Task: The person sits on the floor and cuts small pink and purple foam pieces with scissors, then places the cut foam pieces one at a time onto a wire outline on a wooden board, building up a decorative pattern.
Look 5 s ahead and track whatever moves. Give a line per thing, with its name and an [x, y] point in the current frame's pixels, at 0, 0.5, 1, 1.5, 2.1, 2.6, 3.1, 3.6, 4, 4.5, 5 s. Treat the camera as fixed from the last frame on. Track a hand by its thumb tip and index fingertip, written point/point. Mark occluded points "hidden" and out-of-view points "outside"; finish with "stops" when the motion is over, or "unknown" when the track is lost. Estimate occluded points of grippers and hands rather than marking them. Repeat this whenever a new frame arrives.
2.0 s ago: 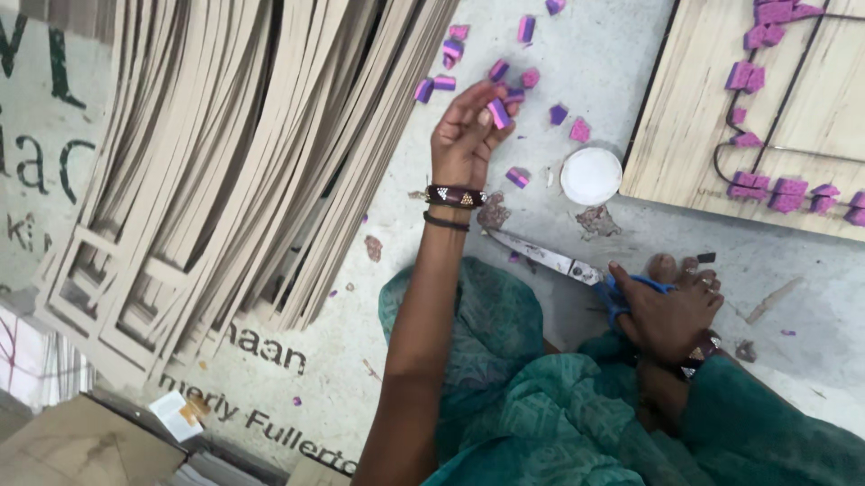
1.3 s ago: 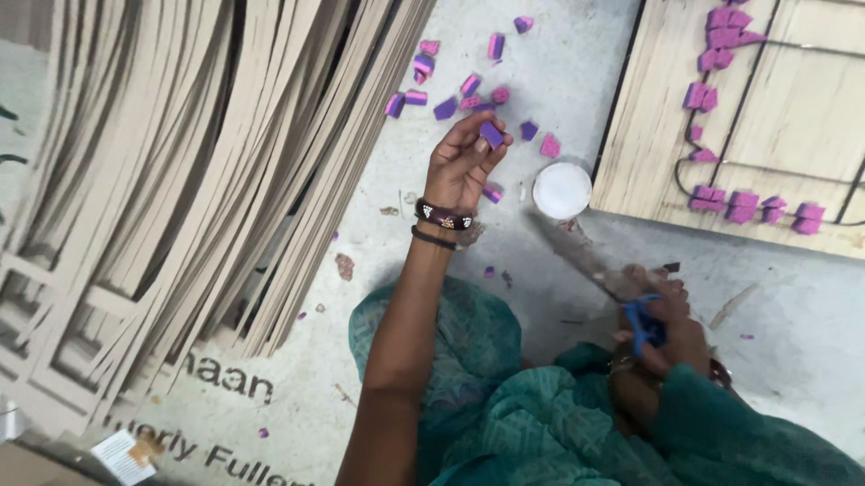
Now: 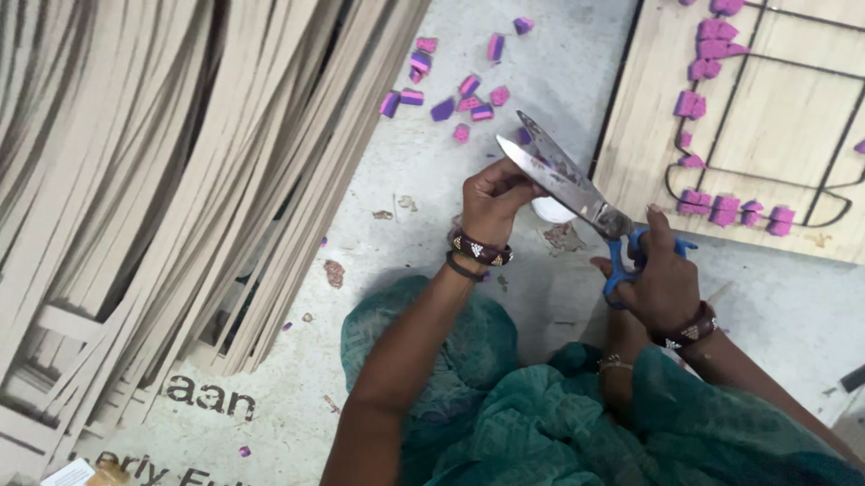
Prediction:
blue-handled scissors: [608, 220] [644, 190] [615, 231] [617, 222] [602, 206] [654, 184] [644, 237] [644, 238] [626, 241] [619, 235] [604, 211]
purple and pink foam piece: [557, 176] [526, 147] [547, 169] [561, 177] [562, 172] [530, 133] [537, 153] [539, 155] [537, 160] [549, 182] [529, 156]
left hand: [538, 187]/[538, 169] [515, 153]/[523, 122] [534, 184]/[542, 152] [547, 184]/[557, 162] [547, 180]/[559, 161] [523, 143]/[536, 118] [534, 166]/[534, 140] [522, 163]/[540, 136] [521, 164]/[540, 149] [527, 185]/[543, 171] [510, 159]/[523, 147]
right hand: [600, 268]/[659, 211] [632, 252]/[706, 182] [606, 293]/[686, 227] [596, 279]/[659, 242] [579, 268]/[654, 193] [636, 234]/[716, 177] [630, 289]/[708, 233] [624, 297]/[687, 254] [614, 302]/[680, 251] [602, 292]/[678, 232] [598, 255]/[648, 215]

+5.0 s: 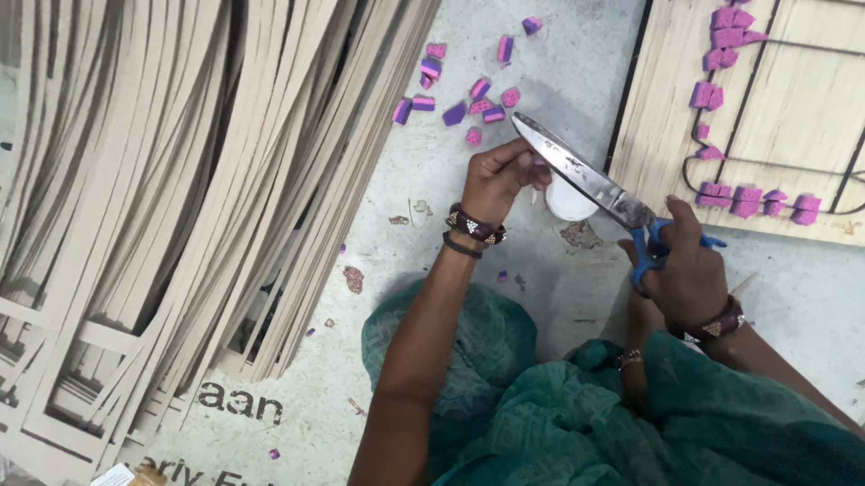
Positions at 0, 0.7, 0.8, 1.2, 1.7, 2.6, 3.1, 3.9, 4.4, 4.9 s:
blue-handled scissors: [624, 207] [596, 292] [585, 293] [570, 284] stops
purple and pink foam piece: [546, 154] [514, 116] [509, 118] [516, 139] [536, 145] [574, 195] [585, 206] [709, 91] outside outside
left hand: [526, 158]/[539, 145] [503, 129]/[504, 99] [499, 130]/[502, 104] [508, 147]/[510, 122] [529, 153]/[533, 130] [563, 194]/[575, 181] [574, 205]/[586, 193] [699, 95]/[713, 75] outside outside
right hand: [620, 250]/[670, 209] [634, 332]/[633, 284] [632, 334]/[621, 283] [604, 273]/[602, 217] [591, 252]/[589, 214] [599, 252]/[592, 185] [611, 263]/[600, 219] [765, 271]/[811, 219] [598, 304]/[597, 262] [611, 304]/[603, 252]

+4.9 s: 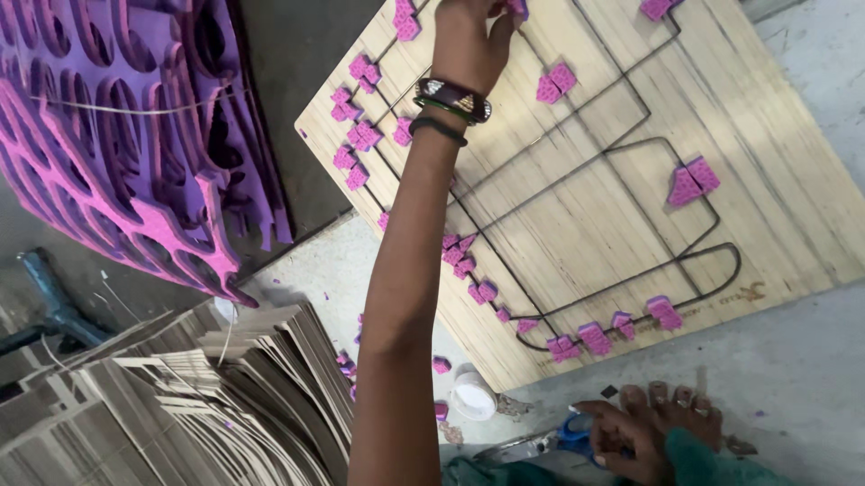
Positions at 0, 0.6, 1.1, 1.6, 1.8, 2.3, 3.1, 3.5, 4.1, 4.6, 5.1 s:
blue-handled scissors: [541, 443] [541, 443] [541, 443] [541, 443] [541, 443] [541, 443] [541, 443] [541, 443] [541, 443] [569, 442] [579, 438]
purple and pink foam piece: [518, 8] [515, 27] [514, 32] [517, 25] hidden hidden hidden hidden hidden hidden hidden
pink and purple striped foam piece: [396, 384] [396, 384] [396, 384] [396, 384] [396, 384] [396, 384] [396, 384] [403, 381] [408, 401] [407, 391] [424, 425]
left hand: [513, 14]/[513, 4] [510, 26]/[512, 25] [503, 14]/[499, 24] [509, 11]/[509, 17] [426, 93]/[421, 89] [337, 395]/[350, 391] [381, 355]/[374, 352] [419, 361]/[409, 351] [423, 384]/[417, 367] [425, 370]/[414, 352] [431, 400]/[429, 381]
right hand: [602, 456]/[576, 394] [596, 469]/[572, 417] [595, 462]/[580, 414] [614, 459]/[590, 402] [600, 460]/[575, 399] [647, 422]/[623, 368] [652, 429]/[629, 388] [653, 421]/[637, 388] [664, 425]/[633, 390] [681, 416]/[631, 367] [688, 426]/[652, 346]

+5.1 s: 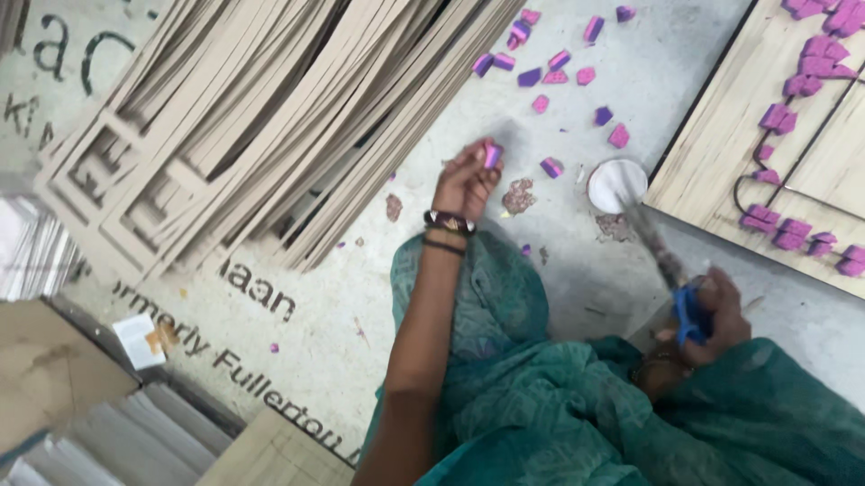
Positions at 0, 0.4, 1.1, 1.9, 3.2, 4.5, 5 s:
blue-handled scissors: [670, 270] [628, 271] [607, 286] [612, 197] [604, 262] [592, 281] [625, 250]
pink and purple striped foam piece: [492, 157] [547, 223] [542, 251] [479, 233] [512, 245] [512, 238] [507, 244]
left hand: [482, 154]/[492, 141] [522, 228]/[537, 206] [507, 246]/[524, 231] [483, 231]/[474, 198] [497, 240]/[506, 220] [493, 240]/[493, 225] [491, 235]/[500, 221]
right hand: [665, 334]/[714, 272] [631, 327]/[680, 241] [605, 333]/[642, 243] [612, 236]/[665, 152] [609, 285]/[656, 219] [601, 304]/[635, 231] [621, 272]/[666, 215]

